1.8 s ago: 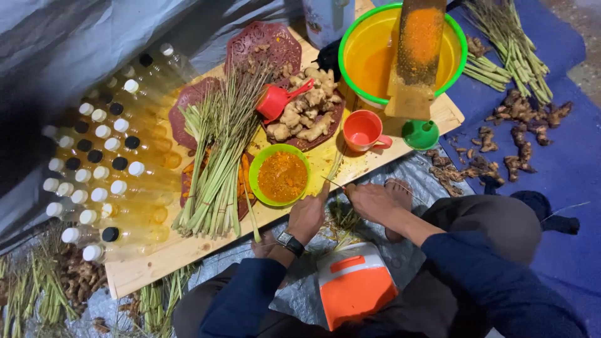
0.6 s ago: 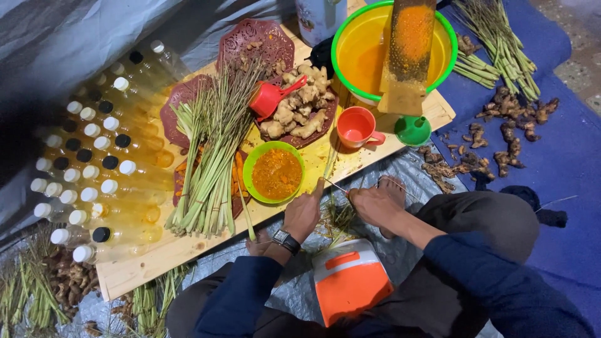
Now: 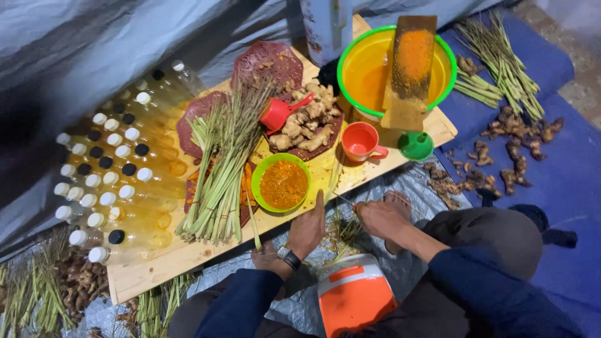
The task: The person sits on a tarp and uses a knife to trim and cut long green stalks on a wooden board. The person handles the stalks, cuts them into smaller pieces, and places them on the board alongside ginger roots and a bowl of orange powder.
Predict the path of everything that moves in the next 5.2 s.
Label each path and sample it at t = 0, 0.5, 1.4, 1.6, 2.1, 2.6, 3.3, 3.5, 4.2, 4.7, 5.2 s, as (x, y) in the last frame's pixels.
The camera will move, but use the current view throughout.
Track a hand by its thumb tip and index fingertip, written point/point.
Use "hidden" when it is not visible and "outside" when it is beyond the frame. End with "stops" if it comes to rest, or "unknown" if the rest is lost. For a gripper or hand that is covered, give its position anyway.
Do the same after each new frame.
small knife with pink handle: (347, 200) (343, 201) (335, 197) (334, 197) (337, 200) (338, 200) (345, 175) (353, 168) (364, 153) (351, 151) (326, 129)
lemongrass stalk: (332, 185) (329, 186) (326, 182) (327, 182) (327, 184) (328, 186) (334, 195) (336, 185) (344, 222) (347, 234) (235, 159)
left hand: (320, 213)/(321, 190) (318, 217)/(322, 194) (314, 218)/(321, 194) (314, 220)/(321, 193) (309, 221)/(318, 192) (311, 221)/(321, 195) (332, 201)/(325, 188) (337, 191)/(319, 179) (332, 225)/(329, 219) (342, 244)/(342, 248) (224, 148)/(230, 144)
right hand: (361, 216)/(366, 215) (362, 214)/(365, 213) (354, 208)/(357, 207) (350, 207)/(355, 208) (356, 213)/(361, 213) (355, 210)/(358, 211) (349, 187)/(358, 192) (358, 178)/(366, 187) (368, 170)/(375, 179) (355, 168)/(360, 176) (330, 143)/(332, 164)

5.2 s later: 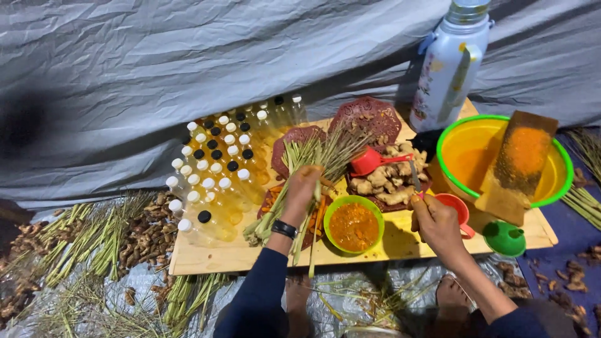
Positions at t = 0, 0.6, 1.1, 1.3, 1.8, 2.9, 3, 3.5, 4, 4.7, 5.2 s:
small knife with pink handle: (417, 183) (386, 165) (386, 164) (386, 164) (391, 167) (389, 170) (389, 170) (389, 173) (444, 146) (433, 153) (429, 153)
lemongrass stalk: (324, 181) (288, 149) hidden hidden hidden hidden hidden hidden hidden hidden hidden
thin lemongrass stalk: (314, 250) (314, 250) (314, 250) (314, 250) (314, 250) (308, 236) (301, 236) (298, 221) (298, 226) (298, 226) hidden
left hand: (320, 169)/(324, 168) (283, 153)/(279, 143) (293, 164)/(289, 162) (295, 164)/(290, 162) (275, 189)/(278, 195) (310, 239)/(300, 235) (304, 236)/(297, 235) (302, 206)/(298, 214) (374, 325)/(359, 321) (347, 292)/(342, 292) (313, 225)/(306, 219)
right hand: (417, 197)/(412, 216) (386, 177)/(389, 197) (386, 177)/(391, 193) (388, 175)/(392, 192) (392, 178)/(397, 196) (392, 181)/(394, 204) (392, 182)/(394, 204) (389, 186)/(393, 207) (436, 164)/(425, 170) (429, 170)/(420, 180) (425, 167)/(418, 188)

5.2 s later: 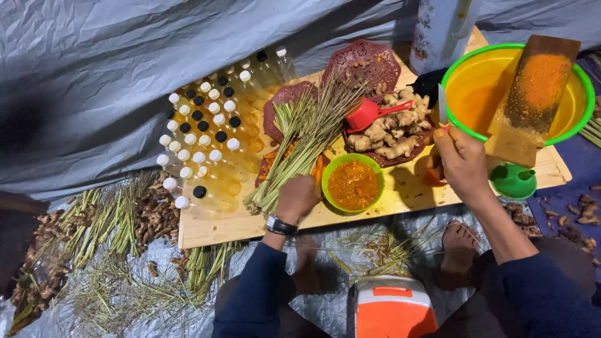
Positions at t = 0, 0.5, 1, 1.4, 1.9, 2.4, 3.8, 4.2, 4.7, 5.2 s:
small knife with pink handle: (442, 111) (440, 114) (439, 115) (434, 115) (451, 123) (427, 145) (431, 136) (428, 136) (461, 134) (442, 150)
long lemongrass stalk: hidden hidden (297, 180) (285, 153) (308, 126) (396, 146) (412, 163) (410, 156) (399, 148) (409, 170)
left hand: (317, 199)/(310, 193) (304, 191)/(300, 188) (299, 177)/(308, 169) (287, 144)/(290, 126) (305, 142)/(315, 122) (385, 175)/(389, 158) (397, 190)/(400, 165) (393, 185)/(396, 163) (386, 182)/(384, 161) (397, 198)/(395, 180)
right hand: (437, 129)/(430, 154) (433, 132)/(430, 161) (436, 133)/(432, 162) (430, 134)/(428, 163) (440, 138)/(433, 149) (404, 155)/(410, 166) (412, 148)/(415, 161) (414, 147)/(419, 166) (438, 141)/(439, 163) (431, 166)/(436, 180)

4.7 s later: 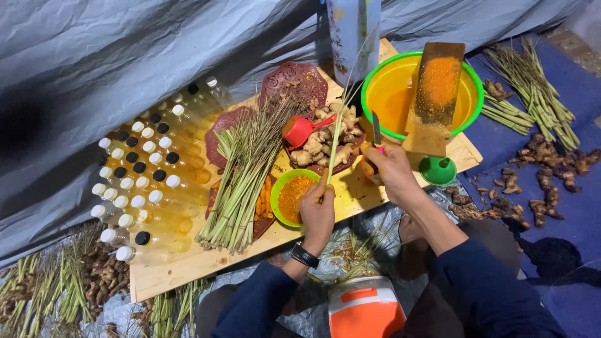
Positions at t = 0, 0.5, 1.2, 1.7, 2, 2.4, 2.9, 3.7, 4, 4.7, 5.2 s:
small knife with pink handle: (377, 134) (368, 151) (365, 180) (361, 196) (359, 200) (358, 203) (354, 204) (358, 188) (363, 174) (365, 162) (359, 165)
long lemongrass stalk: (333, 155) (348, 174) (349, 188) (348, 193) (348, 194) (349, 192) (348, 193) (351, 204) (350, 186) (345, 174) (335, 182)
left hand: (328, 188)/(323, 169) (343, 202)/(339, 184) (344, 216)/(346, 199) (339, 218)/(344, 200) (338, 218)/(342, 203) (338, 218)/(342, 200) (338, 218)/(344, 201) (351, 218)/(353, 212) (352, 211)/(353, 206) (345, 220)/(341, 188) (334, 194)/(333, 187)
right hand: (361, 143)/(366, 163) (362, 166)/(368, 178) (371, 194)/(377, 204) (370, 204)/(377, 210) (368, 208)/(375, 215) (369, 212)/(375, 217) (368, 216)/(374, 220) (353, 204)/(366, 210) (353, 191)/(358, 187) (340, 185)/(350, 166) (336, 190)/(345, 169)

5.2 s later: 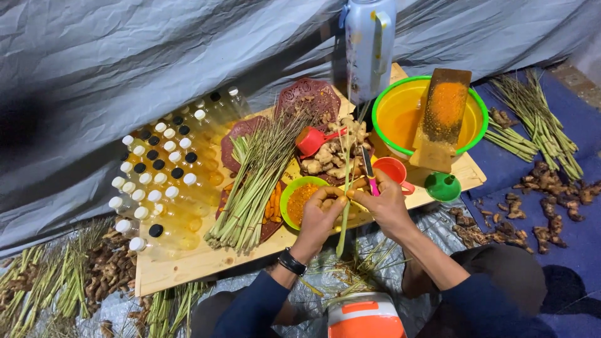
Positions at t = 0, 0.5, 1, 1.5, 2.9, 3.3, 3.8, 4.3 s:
small knife with pink handle: (370, 174) (376, 174) (390, 167) (395, 164) (380, 180) (379, 183) (366, 192) hidden
long lemongrass stalk: (347, 188) (314, 181) (302, 173) (327, 185) (386, 179) (366, 173) (367, 182) (356, 175)
left hand: (346, 198)/(344, 193) (318, 184)/(317, 183) (307, 179)/(306, 176) (347, 212)/(329, 177) (349, 225)/(353, 214) (347, 223)/(346, 207) (350, 227)/(350, 214) (343, 225)/(341, 202)
right hand: (348, 195)/(357, 177) (359, 189)/(363, 174) (374, 181)/(372, 172) (378, 177)/(376, 168) (367, 186)/(369, 170) (365, 186)/(367, 173) (369, 191)/(355, 188) (359, 211)/(348, 188)

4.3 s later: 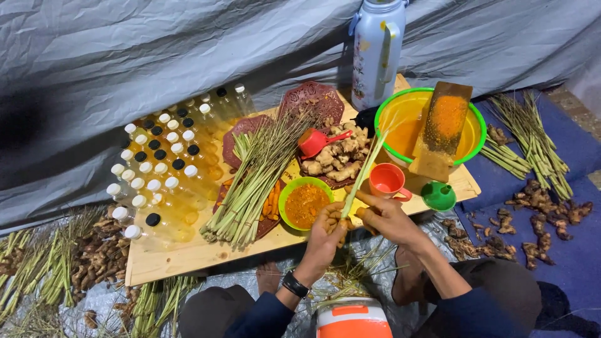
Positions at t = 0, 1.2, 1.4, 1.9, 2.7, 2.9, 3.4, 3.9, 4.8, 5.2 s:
small knife with pink handle: hidden (341, 207) (340, 208) (456, 142) (386, 194) (381, 196) (383, 187) (382, 196) (355, 217) (355, 219)
long lemongrass stalk: (360, 178) (344, 168) (350, 167) (350, 168) (385, 183) (383, 184) (347, 184) (346, 191) (346, 207) (350, 209)
left hand: (345, 226)/(344, 204) (345, 217)/(346, 217) (347, 221)/(349, 216) (342, 226)/(349, 211) (356, 222)/(361, 217) (356, 224)/(364, 224) (342, 218)/(350, 208) (338, 222)/(337, 206) (336, 234)/(338, 213) (336, 236)/(342, 217)
right hand: (361, 214)/(350, 191) (358, 215)/(367, 215) (358, 214)/(368, 217) (467, 161)/(461, 153) (370, 195)/(370, 194) (363, 198)/(367, 203) (372, 192)/(383, 208) (370, 198)/(382, 214) (365, 227)/(374, 232) (369, 230)/(373, 234)

